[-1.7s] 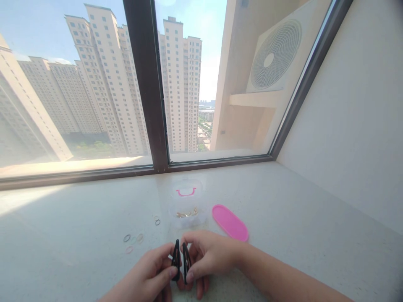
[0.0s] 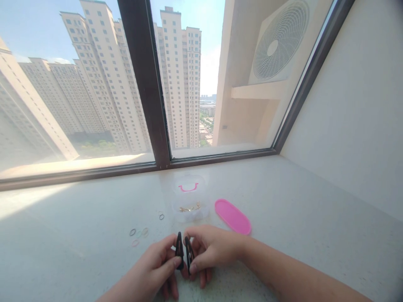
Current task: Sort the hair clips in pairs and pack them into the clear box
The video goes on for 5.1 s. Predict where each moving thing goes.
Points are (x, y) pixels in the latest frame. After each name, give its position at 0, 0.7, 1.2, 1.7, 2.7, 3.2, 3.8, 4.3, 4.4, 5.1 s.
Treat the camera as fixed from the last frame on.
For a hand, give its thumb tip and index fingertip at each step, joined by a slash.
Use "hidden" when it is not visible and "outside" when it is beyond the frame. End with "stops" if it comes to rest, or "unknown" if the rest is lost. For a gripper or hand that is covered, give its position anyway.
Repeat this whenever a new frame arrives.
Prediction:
black snap hair clip: (179, 250) (177, 246) (177, 246) (177, 245) (180, 242) (183, 245) (185, 239) (185, 241) (185, 241) (185, 246)
black snap hair clip: (190, 254) (189, 251) (189, 250) (188, 249) (187, 249) (186, 247) (188, 239) (186, 242) (186, 242) (187, 247)
left hand: (189, 257)/(190, 254) (185, 253)/(184, 250) (185, 253)/(184, 252) (186, 251)/(184, 251) (188, 250)/(183, 256) (187, 251)/(188, 266) (185, 257)/(189, 267) (186, 256)/(192, 264) (185, 257)/(193, 261) (180, 252)/(189, 244)
right hand: (190, 278)/(183, 254) (190, 274)/(183, 255) (190, 275)/(183, 256) (190, 273)/(183, 259) (188, 268)/(190, 269) (184, 262)/(190, 266) (186, 254)/(190, 264) (181, 259)/(191, 258) (182, 257)/(189, 253) (187, 230)/(196, 235)

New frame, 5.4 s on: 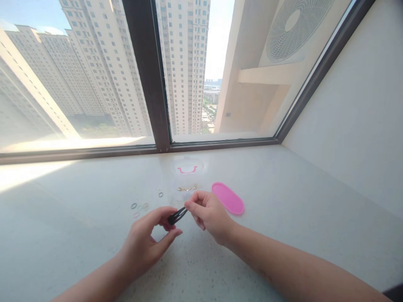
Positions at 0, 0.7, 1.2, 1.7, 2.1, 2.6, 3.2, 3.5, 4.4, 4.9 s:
black snap hair clip: (177, 216) (176, 214) (175, 213) (175, 211) (193, 179) (188, 188) hidden hidden hidden hidden
black snap hair clip: (178, 216) (176, 215) (176, 214) (176, 211) (193, 178) (189, 188) hidden hidden hidden hidden
pink oval tray: (228, 199) (228, 199) (228, 199) (228, 199) (228, 199) (228, 199) (228, 199) (228, 199) (222, 192) (211, 174)
left hand: (175, 227)/(177, 214) (171, 219)/(180, 211) (171, 219)/(178, 210) (169, 213)/(177, 208) (152, 194)/(155, 192) (149, 188)/(152, 192) (143, 184)/(151, 191) (143, 183)/(151, 191) (161, 199)/(162, 204) (163, 202)/(167, 194)
right hand: (184, 202)/(193, 209) (183, 207)/(193, 210) (182, 207)/(190, 211) (185, 208)/(188, 213) (203, 183)/(202, 187) (198, 186)/(197, 189) (197, 186)/(196, 192) (202, 183)/(199, 184) (219, 196)/(218, 171) (209, 181)/(207, 168)

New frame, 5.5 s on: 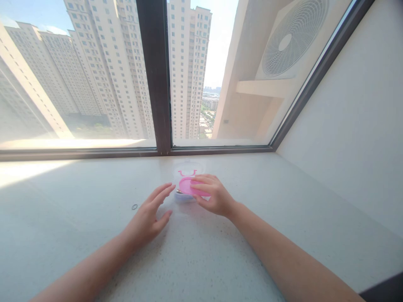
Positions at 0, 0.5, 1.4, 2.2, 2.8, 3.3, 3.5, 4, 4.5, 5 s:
pink oval tray: (195, 187) (193, 191) (187, 199) (186, 203) (185, 204) (185, 203) (185, 203) (185, 203) (186, 203) (189, 197)
clear plastic box with pink handle: (187, 196) (187, 196) (186, 210) (186, 213) (186, 215) (186, 215) (185, 215) (185, 214) (185, 214) (188, 206)
left hand: (168, 210)/(177, 187) (169, 209)/(179, 197) (177, 212)/(174, 190) (175, 213)/(180, 199) (175, 211)/(180, 197) (176, 211)/(180, 195) (176, 211)/(179, 194) (176, 211)/(179, 195) (175, 210)/(176, 194) (156, 193)/(156, 182)
right hand: (196, 196)/(189, 189) (195, 200)/(188, 194) (193, 210)/(183, 200) (191, 213)/(182, 206) (189, 212)/(176, 198) (188, 213)/(174, 198) (188, 212)/(174, 198) (188, 212)/(175, 200) (187, 221)/(176, 199) (195, 209)/(184, 198)

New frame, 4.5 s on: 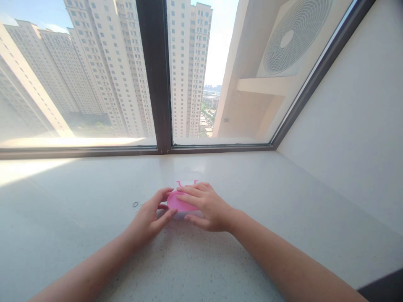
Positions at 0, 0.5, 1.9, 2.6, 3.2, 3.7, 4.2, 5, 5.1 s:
pink oval tray: (185, 201) (189, 195) (192, 186) stops
clear plastic box with pink handle: (184, 212) (188, 204) (192, 196) stops
small black hair tie: (135, 204) hidden (134, 207) (180, 218) (183, 222) (186, 217) stops
left hand: (175, 208)/(176, 192) (156, 191)/(156, 181) (132, 204)/(134, 208) (176, 218)/(179, 222) (179, 222)/(181, 226) (163, 209)/(163, 201) (169, 209)/(165, 201) (165, 203)/(166, 195) (162, 201)/(166, 194)
right hand: (186, 219)/(176, 197) (195, 207)/(183, 196) (197, 200)/(189, 187) (179, 231)/(179, 225) (184, 225)/(179, 228) (188, 222)/(186, 224) stops

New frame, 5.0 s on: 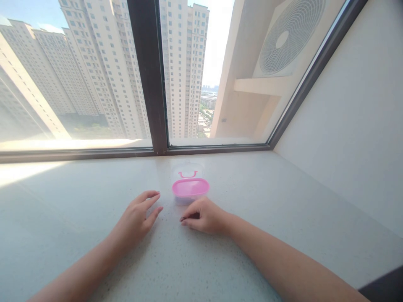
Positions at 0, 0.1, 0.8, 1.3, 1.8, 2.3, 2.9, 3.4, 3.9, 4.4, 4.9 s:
small black hair tie: hidden hidden hidden (162, 212) (169, 223) (170, 226) (167, 224) (165, 224) (166, 225) (169, 223) (170, 222)
left hand: (160, 206)/(162, 197) (157, 205)/(161, 196) (156, 208)/(161, 208) (161, 210)/(166, 210) (168, 222)/(167, 226) stops
right hand: (184, 225)/(182, 227) (184, 225)/(183, 227) (185, 224)/(181, 225) (185, 223)/(181, 224) (186, 220)/(180, 223) (186, 221)/(180, 224) (187, 221)/(181, 224) (191, 219)/(180, 222) (191, 220)/(180, 222) (191, 220)/(181, 223) (186, 220)/(182, 225)

